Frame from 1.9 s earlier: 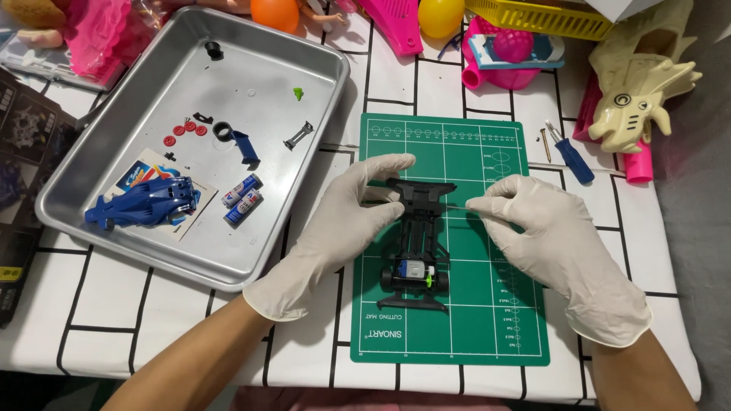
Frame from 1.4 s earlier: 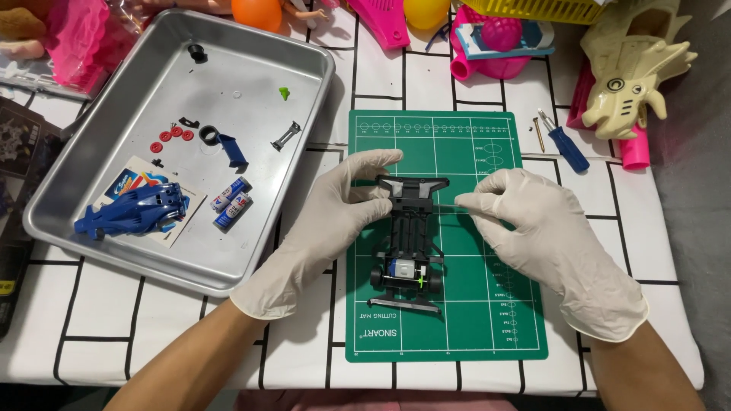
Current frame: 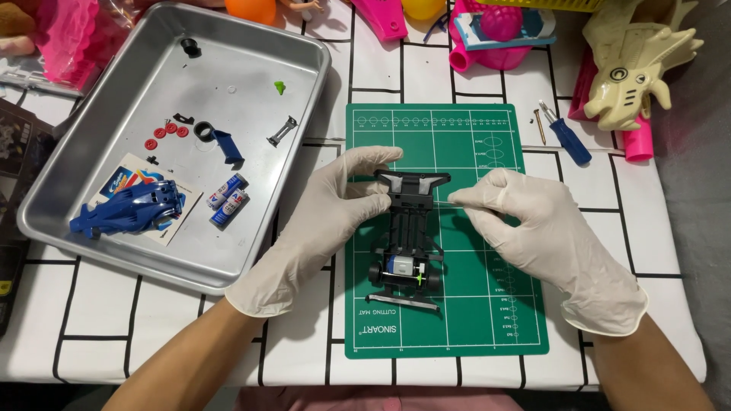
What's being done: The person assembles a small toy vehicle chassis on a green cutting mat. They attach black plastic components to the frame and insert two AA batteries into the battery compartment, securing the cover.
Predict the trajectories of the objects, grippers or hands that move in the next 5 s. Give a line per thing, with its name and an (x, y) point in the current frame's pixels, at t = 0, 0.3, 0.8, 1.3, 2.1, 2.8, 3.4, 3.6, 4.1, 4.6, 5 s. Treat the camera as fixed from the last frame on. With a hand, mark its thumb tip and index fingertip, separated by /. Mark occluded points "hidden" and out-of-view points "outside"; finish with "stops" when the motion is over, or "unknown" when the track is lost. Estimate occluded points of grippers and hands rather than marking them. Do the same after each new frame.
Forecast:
black wheel hub: (190, 47) (190, 47) (190, 47) (190, 47) (190, 47) (190, 47) (190, 47) (190, 47) (190, 47) (190, 47) (238, 84)
left hand: (387, 204)/(400, 156) (387, 202)/(401, 159) (385, 202)/(399, 163) (386, 194)/(401, 163) (391, 191)/(399, 165) (394, 201)/(398, 164) (397, 196)/(398, 156) (395, 194)/(402, 160) (395, 195)/(390, 162) (167, 41)/(167, 28) (208, 43)/(196, 43)
right hand: (469, 210)/(448, 202) (457, 217)/(439, 195) (450, 210)/(444, 184) (448, 212)/(446, 186) (446, 217)/(445, 183) (439, 215)/(448, 160) (435, 213)/(439, 166) (434, 212)/(440, 166) (431, 222)/(436, 166) (461, 194)/(459, 160) (461, 188)/(459, 158)

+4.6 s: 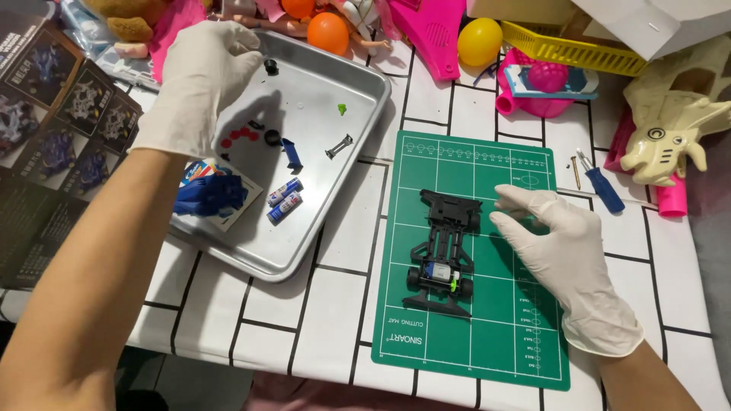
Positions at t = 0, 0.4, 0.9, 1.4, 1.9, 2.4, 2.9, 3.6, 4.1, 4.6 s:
black wheel hub: (271, 66) (310, 104) (362, 154) (417, 207) (426, 209) (426, 209) (425, 209) (425, 216) stops
left hand: (258, 58)/(259, 48) (283, 63)/(272, 62) (371, 125)/(359, 101) (414, 213)/(424, 194) (421, 213)/(431, 192) (421, 213)/(433, 193) (421, 214)/(433, 195) (424, 220)/(431, 200) (426, 220)/(432, 199) (424, 224)/(427, 205)
right hand: (495, 219)/(498, 188) (496, 214)/(497, 187) (473, 218)/(483, 188) (464, 224)/(475, 198) (475, 231)/(488, 200) (472, 232)/(484, 202) (475, 230)/(485, 201) (471, 233)/(474, 205) stops

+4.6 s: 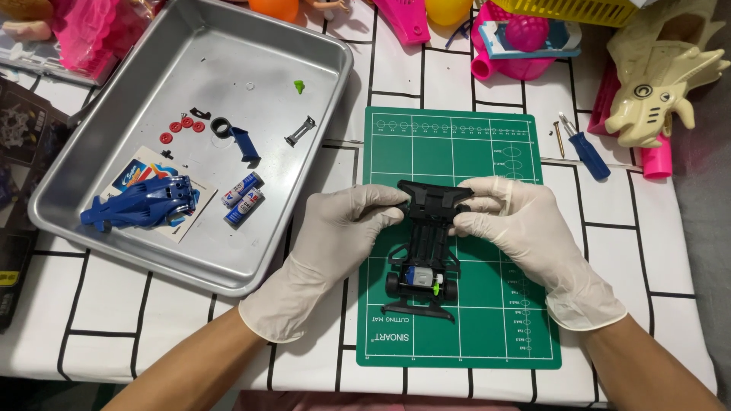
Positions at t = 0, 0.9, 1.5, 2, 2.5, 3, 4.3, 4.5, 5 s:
black toy car chassis: (427, 248) (426, 249) (433, 243) (453, 250) (465, 246) (467, 245) (463, 249) stops
metal axle with black wheel: (461, 210) (460, 212) (473, 209) (494, 212) (504, 206) stops
black wheel hub: (405, 209) (404, 211) (413, 205) (430, 213) (439, 206) (440, 206) (435, 212) stops
black rubber tire: (220, 127) (220, 127) (220, 127) (220, 127) (220, 127) hidden (430, 210) stops
left hand: (401, 215)/(403, 195) (403, 217)/(407, 197) (415, 214)/(410, 187) (423, 227)/(417, 200) (225, 138)/(234, 114) (420, 219)/(429, 184) (430, 226)/(430, 192) (435, 231)/(428, 196) (432, 231)/(427, 199)
right hand: (451, 225)/(452, 192) (450, 226)/(450, 193) (436, 231)/(448, 187) (435, 226)/(457, 168) (434, 222)/(459, 170) (436, 219)/(459, 171) (429, 223)/(452, 180) (430, 226)/(451, 184) (431, 228)/(452, 190)

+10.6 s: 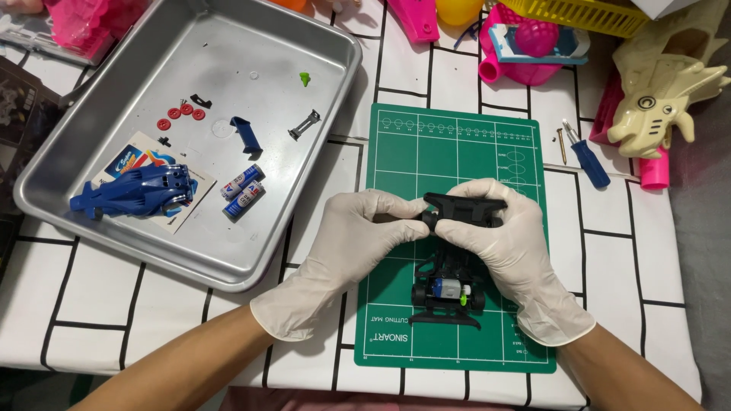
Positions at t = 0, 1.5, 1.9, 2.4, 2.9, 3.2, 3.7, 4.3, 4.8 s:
metal axle with black wheel: (495, 221) (497, 220) (494, 223) (486, 217) (479, 212) stops
blue and white AA battery: hidden hidden hidden hidden hidden hidden (244, 185) (447, 225) (432, 193)
blue and white AA battery: hidden hidden hidden hidden hidden (250, 184) (252, 189) (461, 238) (479, 233)
left hand: (432, 233)/(423, 205) (439, 237)/(428, 207) (437, 238)/(428, 209) (429, 214)/(422, 195) (292, 180)/(290, 160) (250, 202)/(251, 174) (249, 202)/(243, 177) (465, 243)/(471, 225) (442, 205)/(452, 182)
right hand: (428, 229)/(447, 197) (430, 233)/(447, 194) (428, 237)/(442, 199) (460, 215)/(460, 181) (472, 203)/(468, 178) (488, 191)/(489, 167) (492, 193)/(492, 169) (460, 264)/(491, 204) (479, 257)/(481, 226)

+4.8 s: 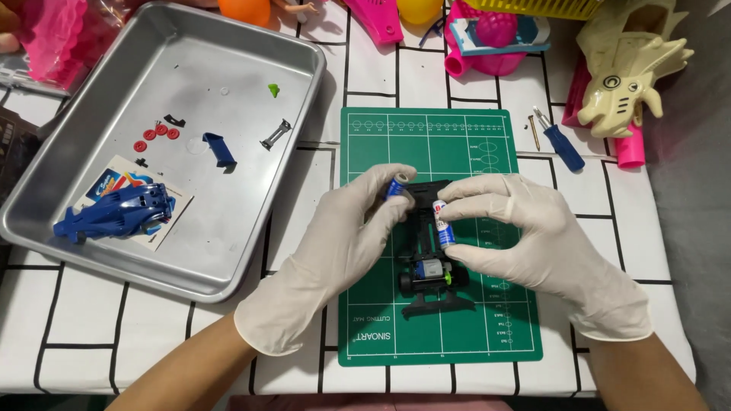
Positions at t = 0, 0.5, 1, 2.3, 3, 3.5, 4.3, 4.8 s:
blue and white AA battery: (395, 190) (400, 220) stops
blue and white AA battery: (443, 225) (436, 236) (431, 233) (430, 234) (427, 231) (426, 229) stops
left hand: (405, 201)/(414, 177) (426, 272)/(410, 216) (418, 271)/(413, 205) (422, 279)/(413, 198) (426, 276)/(413, 201) (422, 270)/(412, 196) (416, 266)/(411, 200) (419, 266)/(411, 206)
right hand: (446, 249)/(444, 218) (441, 262)/(432, 234) (442, 259)/(428, 229) (444, 257)/(428, 249) (441, 252)/(429, 239) (453, 232)/(430, 236) (457, 235)/(432, 240) (445, 243)/(427, 231)

